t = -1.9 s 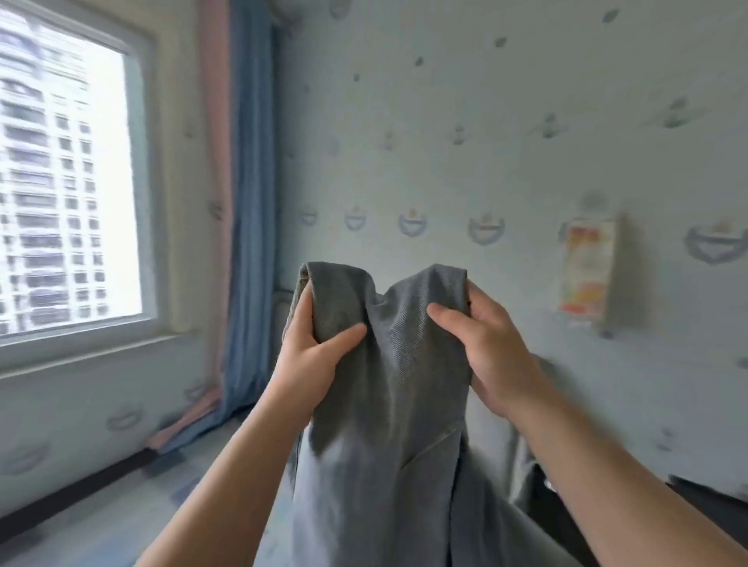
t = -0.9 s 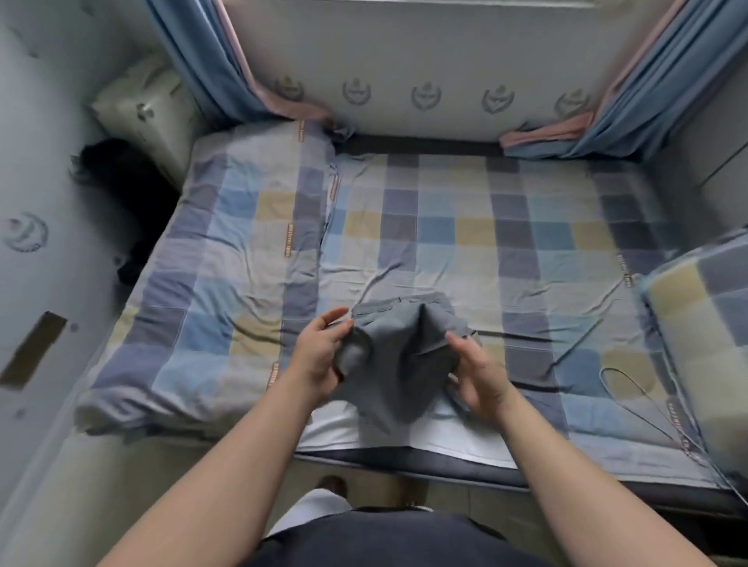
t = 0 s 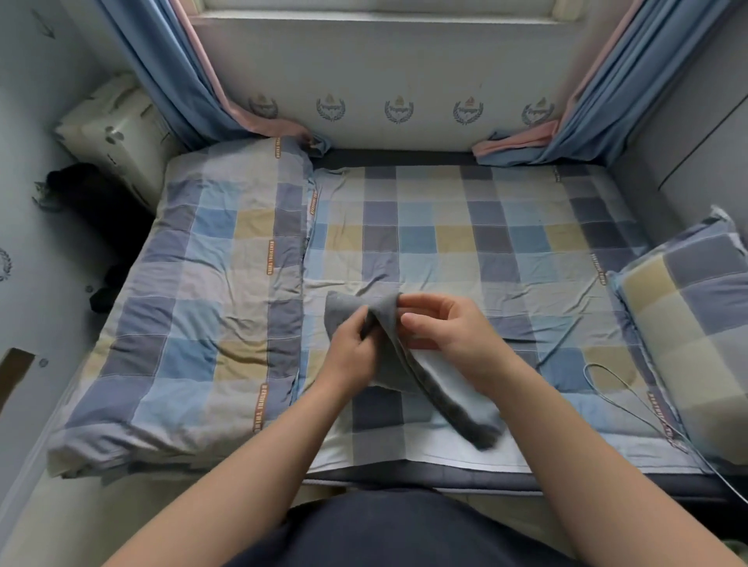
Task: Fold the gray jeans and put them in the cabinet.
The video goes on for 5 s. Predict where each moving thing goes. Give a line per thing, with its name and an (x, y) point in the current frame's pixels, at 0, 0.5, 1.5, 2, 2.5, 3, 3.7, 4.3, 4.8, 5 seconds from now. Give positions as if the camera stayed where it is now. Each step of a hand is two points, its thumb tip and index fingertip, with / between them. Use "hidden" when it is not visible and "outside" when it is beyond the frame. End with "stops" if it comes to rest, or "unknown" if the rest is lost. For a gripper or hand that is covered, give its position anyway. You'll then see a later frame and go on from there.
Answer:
gray jeans: (397, 362) (357, 341) (337, 331) (366, 293) (346, 336) (377, 328) (348, 347) (386, 327) (367, 329) (369, 342)
left hand: (382, 327)/(393, 317) (336, 278)/(342, 287) (335, 254)/(337, 252) (375, 312)/(374, 293) (350, 272)/(353, 271) (369, 327)/(368, 310) (326, 292)/(340, 287) (409, 307)/(381, 276) (295, 311)/(299, 284) (291, 319)/(302, 297)
right hand: (403, 321)/(392, 306) (361, 338)/(363, 336) (336, 308)/(336, 294) (367, 218)/(364, 222) (356, 350)/(360, 329) (386, 248)/(385, 259) (401, 332)/(384, 318) (371, 242)/(365, 232) (415, 251)/(414, 247) (459, 278)/(448, 272)

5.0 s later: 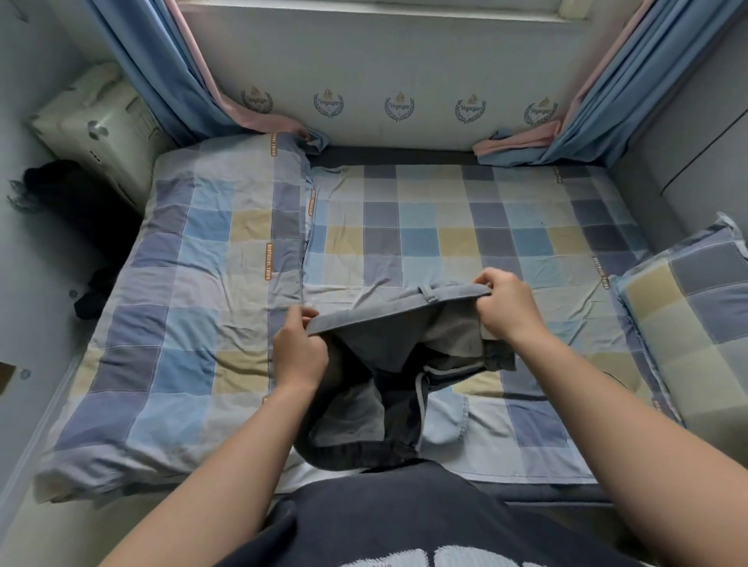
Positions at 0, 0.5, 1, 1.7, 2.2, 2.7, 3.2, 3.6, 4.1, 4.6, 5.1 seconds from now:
gray jeans: (392, 368) (387, 384) (396, 369) (389, 385) (388, 379) (381, 374) (374, 327) (382, 140) outside outside outside
left hand: (306, 344)/(317, 319) (359, 322)/(382, 305) (290, 341)/(303, 324) (247, 382)/(250, 370) (265, 353)/(275, 344) (259, 338)/(254, 344) (242, 255)/(238, 259) outside unknown
right hand: (486, 299)/(473, 292) (424, 321)/(405, 310) (495, 318)/(475, 304) (538, 357)/(528, 338) (504, 342)/(494, 339) (505, 326)/(511, 328) (511, 237)/(522, 242) outside unknown

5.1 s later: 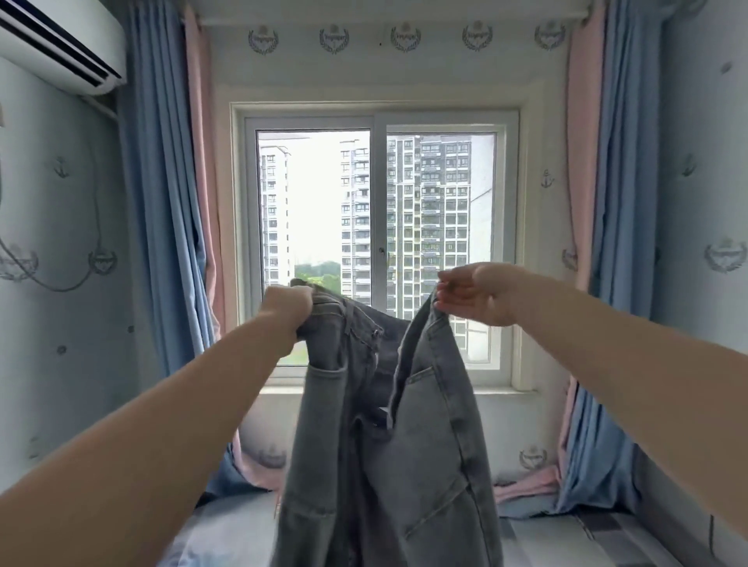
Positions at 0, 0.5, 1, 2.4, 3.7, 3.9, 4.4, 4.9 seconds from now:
gray jeans: (386, 438) (396, 427) (384, 423) hidden outside outside outside outside
left hand: (312, 291)/(308, 298) (392, 323)/(389, 291) (341, 306)/(337, 288) unknown
right hand: (440, 283)/(438, 287) (373, 259)/(360, 273) (455, 359)/(460, 346) unknown

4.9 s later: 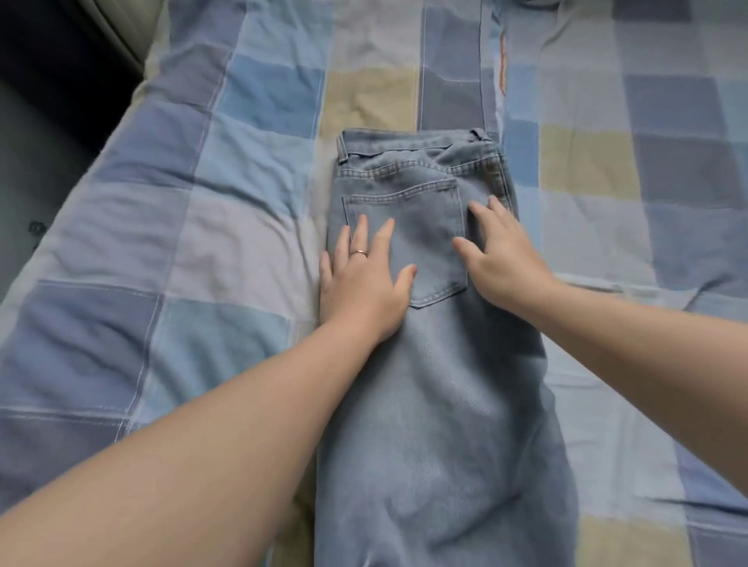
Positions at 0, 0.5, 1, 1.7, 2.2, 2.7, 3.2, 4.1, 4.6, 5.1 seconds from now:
gray jeans: (435, 357) (435, 357) (435, 357) (435, 357) outside outside outside hidden hidden outside
left hand: (410, 264)/(385, 217) (438, 537)/(410, 434) outside outside outside outside unknown
right hand: (455, 238)/(473, 203) (506, 452)/(505, 371) outside outside outside outside unknown

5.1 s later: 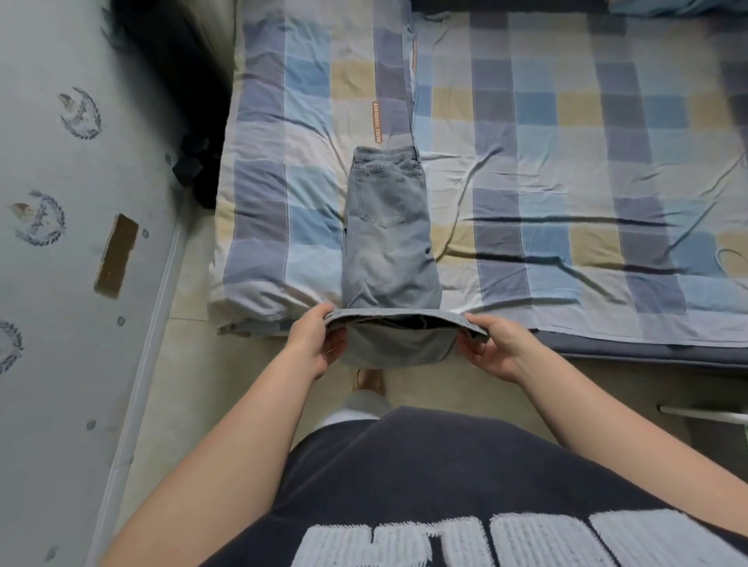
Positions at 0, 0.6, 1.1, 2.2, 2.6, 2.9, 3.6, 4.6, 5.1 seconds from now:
gray jeans: (392, 257) (391, 194) (392, 219) (391, 223) (394, 223) (399, 242) (399, 214) (392, 236) (392, 237)
left hand: (334, 309)/(338, 316) (344, 144)/(349, 145) (368, 153)/(372, 162) (364, 288)/(347, 292) (367, 283)/(361, 289) (371, 306)/(367, 313) (364, 219)/(368, 227) (391, 236)/(380, 216) (375, 221)/(344, 226)
right hand: (463, 320)/(458, 321) (441, 146)/(441, 144) (418, 153)/(417, 161) (418, 283)/(431, 285) (431, 286)/(433, 294) (440, 305)/(442, 312) (442, 219)/(440, 223) (400, 234)/(410, 217) (406, 232)/(437, 226)

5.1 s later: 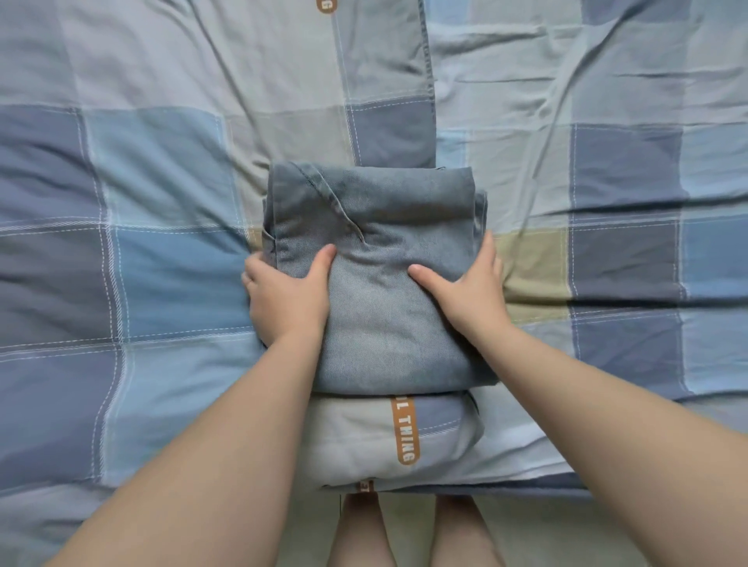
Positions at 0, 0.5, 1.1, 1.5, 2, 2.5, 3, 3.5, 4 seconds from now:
gray jeans: (376, 278) (393, 311) outside hidden hidden hidden hidden hidden hidden
left hand: (332, 246)/(265, 256) (317, 259)/(305, 261) outside unknown
right hand: (409, 268)/(481, 233) (475, 295)/(460, 292) unknown

